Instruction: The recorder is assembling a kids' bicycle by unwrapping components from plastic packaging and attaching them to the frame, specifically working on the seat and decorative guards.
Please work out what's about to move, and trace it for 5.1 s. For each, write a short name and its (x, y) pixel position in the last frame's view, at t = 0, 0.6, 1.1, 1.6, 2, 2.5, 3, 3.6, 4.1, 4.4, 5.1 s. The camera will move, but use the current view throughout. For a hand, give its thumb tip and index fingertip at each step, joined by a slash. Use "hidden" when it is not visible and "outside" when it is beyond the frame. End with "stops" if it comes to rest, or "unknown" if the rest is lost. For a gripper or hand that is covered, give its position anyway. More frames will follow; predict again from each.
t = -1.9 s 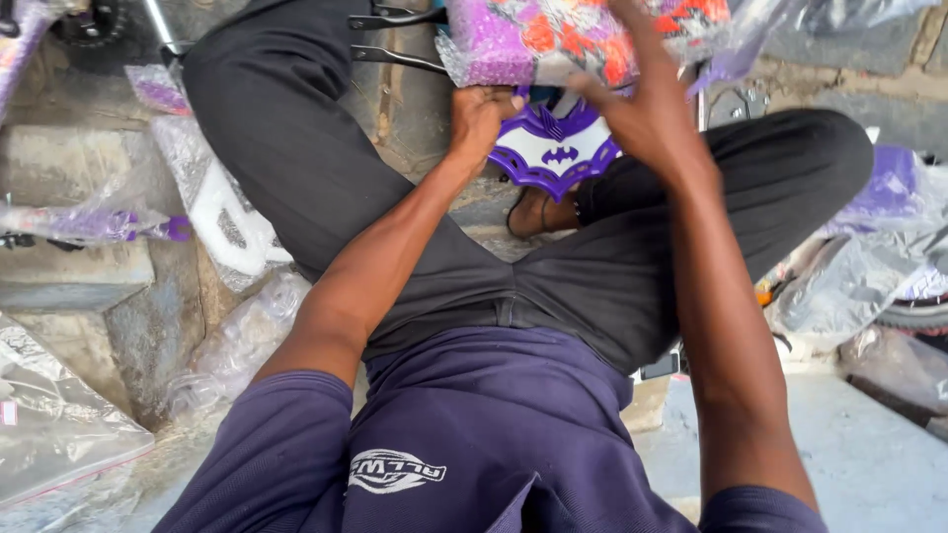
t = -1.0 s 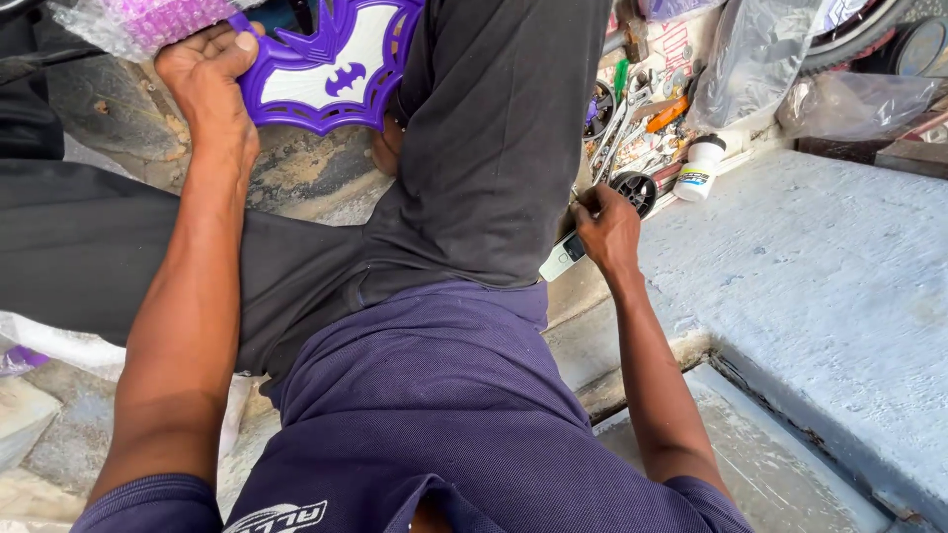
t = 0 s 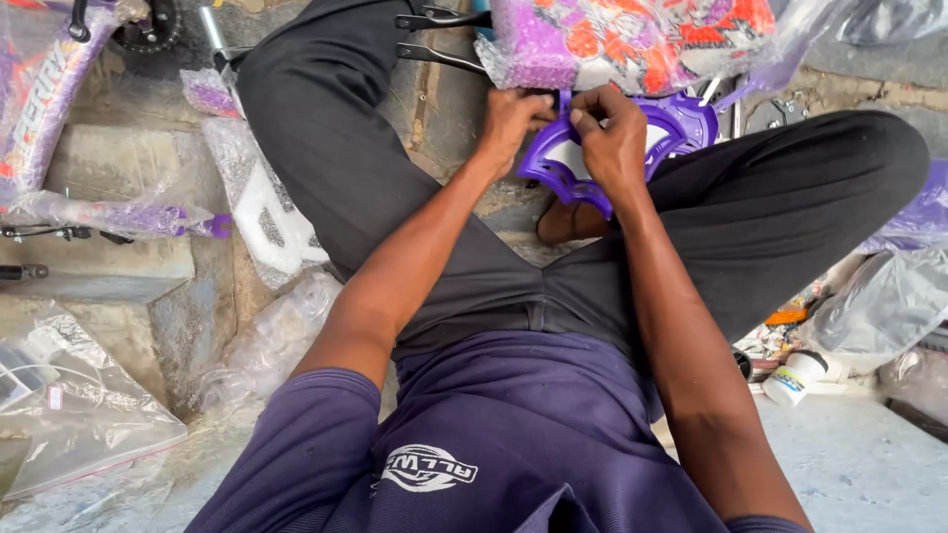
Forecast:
purple and white bat-shaped backrest: (581, 158) (578, 156) (581, 149) (583, 161) (581, 154) (598, 147) (594, 150) (595, 155) (573, 160) (567, 152) (546, 154)
bubble-wrapped purple and orange bicycle seat: (622, 40) (623, 36) (628, 34) (612, 57) (524, 63) (541, 56) (536, 65) (566, 67) (587, 46) (576, 45) (569, 44)
left hand: (546, 99)/(553, 97) (553, 99)/(555, 82) (557, 101)/(560, 87) (563, 108)/(560, 99) (550, 98)/(544, 97) (561, 90)/(560, 88) (557, 94)/(556, 91) (544, 106)/(548, 107) (533, 99)/(534, 99) (527, 93)/(524, 83) (518, 98)/(514, 95)
right hand: (575, 114)/(577, 107) (560, 110)/(569, 108) (559, 109)/(562, 109) (562, 136)/(581, 112) (730, 326)/(745, 318) (700, 330)/(703, 329) (688, 332)/(692, 331) (845, 311)/(851, 308) (654, 174)/(650, 169) (560, 163)/(543, 165) (533, 118)/(504, 110)

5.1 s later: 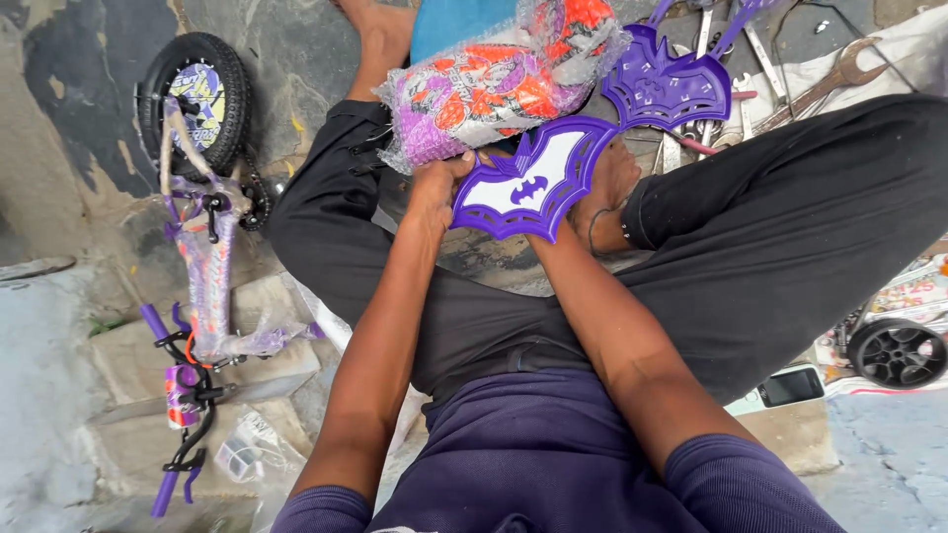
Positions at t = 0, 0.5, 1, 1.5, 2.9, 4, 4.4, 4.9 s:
purple and white bat-shaped backrest: (529, 185) (529, 187) (532, 188) (528, 181) (526, 190) (519, 199) (528, 204) (525, 208)
left hand: (474, 154)/(475, 151) (477, 154)/(477, 148) (479, 153)/(478, 145) (476, 152)/(483, 155) (475, 163)/(468, 161) (527, 159)/(514, 169) (521, 150)/(515, 171) (525, 151)/(517, 179)
right hand: (501, 161)/(474, 167) (588, 133)/(557, 137) (611, 149)/(582, 151) (633, 150)/(605, 151) (570, 143)/(592, 130) (553, 129)/(538, 109) (556, 110)/(546, 107) (556, 103)/(540, 102)

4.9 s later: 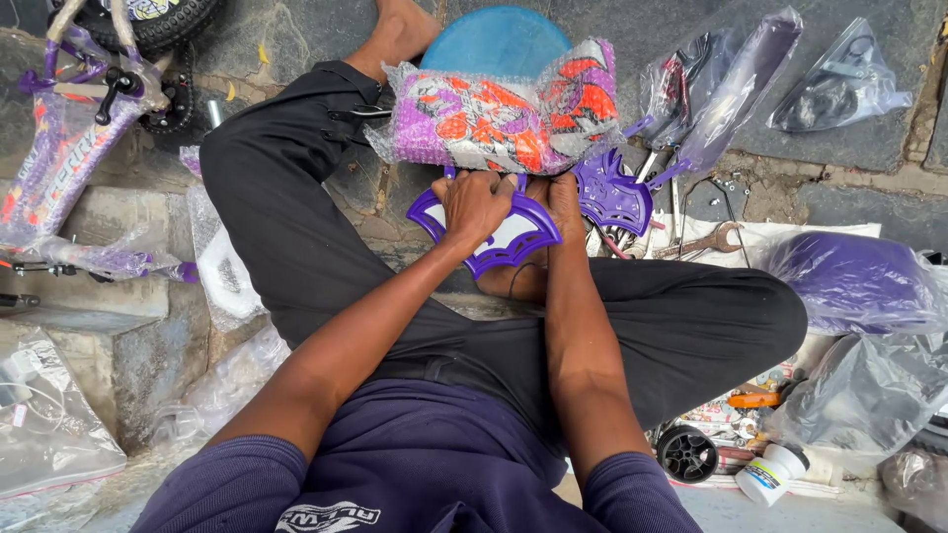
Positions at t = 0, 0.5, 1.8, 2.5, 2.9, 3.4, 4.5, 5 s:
purple and white bat-shaped backrest: (487, 227) (485, 220) (491, 209) (488, 207) (483, 209) (479, 207) (487, 211) (489, 208)
left hand: (516, 179)/(497, 199) (539, 226)/(513, 179) (513, 219)/(523, 173) (515, 180)/(526, 178) (502, 189)/(498, 171) (534, 234)/(515, 182) (516, 226)/(514, 181) (508, 234)/(525, 188)
right hand: (545, 154)/(532, 146) (533, 170)/(525, 154) (535, 180)/(531, 183) (526, 179)/(522, 184) (526, 181)/(523, 177) (531, 176)/(529, 178) (530, 173)/(526, 162) (531, 178)/(527, 167)

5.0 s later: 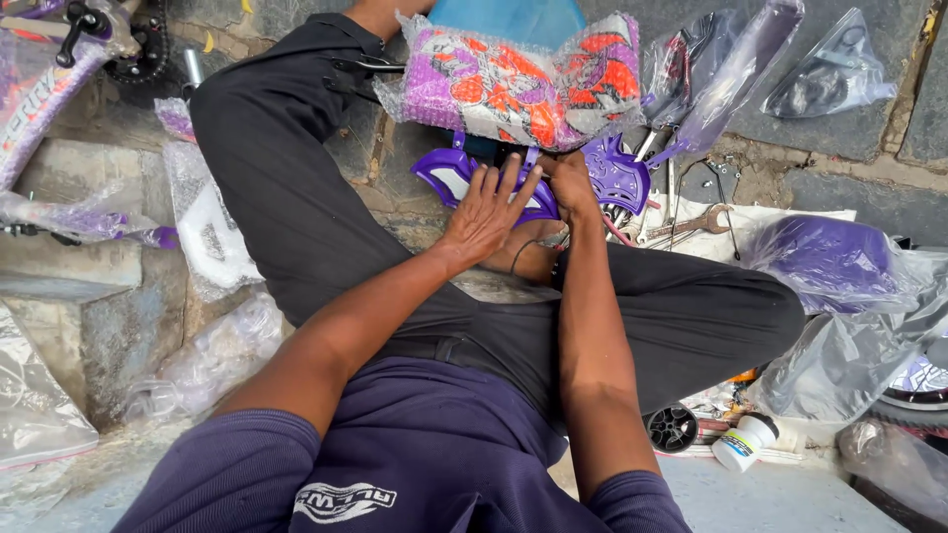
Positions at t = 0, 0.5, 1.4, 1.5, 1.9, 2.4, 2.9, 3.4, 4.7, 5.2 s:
purple and white bat-shaped backrest: (489, 187) (486, 194) (484, 183) (477, 182) (474, 173) (474, 173) (489, 164) (495, 180) (479, 184) (479, 184)
left hand: (507, 215)/(533, 168) (501, 241)/(526, 163) (498, 230)/(526, 163) (508, 238)/(526, 173) (531, 202)/(526, 157) (515, 177)/(511, 160) (538, 167)/(529, 165) (539, 172)/(541, 169) (536, 153)/(516, 175) (524, 157)/(518, 168)
right hand: (533, 158)/(529, 146) (531, 155)/(524, 155) (540, 151)/(527, 158) (537, 150)/(526, 157) (536, 156)/(528, 159) (770, 333)/(769, 328) (643, 363)/(648, 362) (738, 266)/(740, 266) (543, 147)/(544, 127) (523, 151)/(518, 143)

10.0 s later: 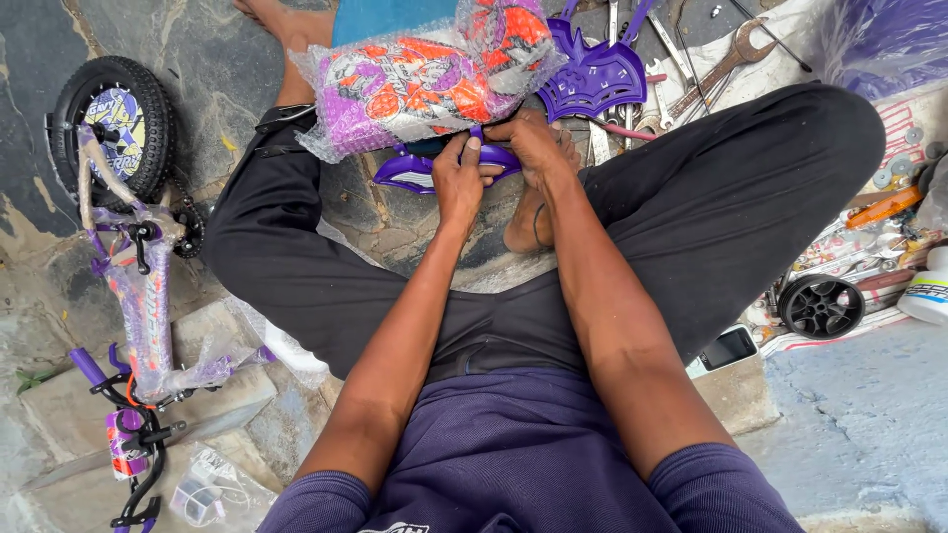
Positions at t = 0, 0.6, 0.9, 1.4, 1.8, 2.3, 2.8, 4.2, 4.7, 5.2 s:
left hand: (477, 137)/(480, 132) (471, 134)/(483, 139) (475, 133)/(485, 137) (486, 128)/(498, 134) (485, 139)/(492, 146) (476, 123)/(486, 137) stops
right hand: (489, 129)/(486, 124) (474, 137)/(475, 130) (479, 132)/(480, 128) (486, 130)/(485, 126) (666, 140)/(682, 125) (715, 295)/(723, 283) (710, 293)/(717, 292) (715, 303)/(719, 291) (708, 294)/(714, 287) (770, 275)/(770, 277)

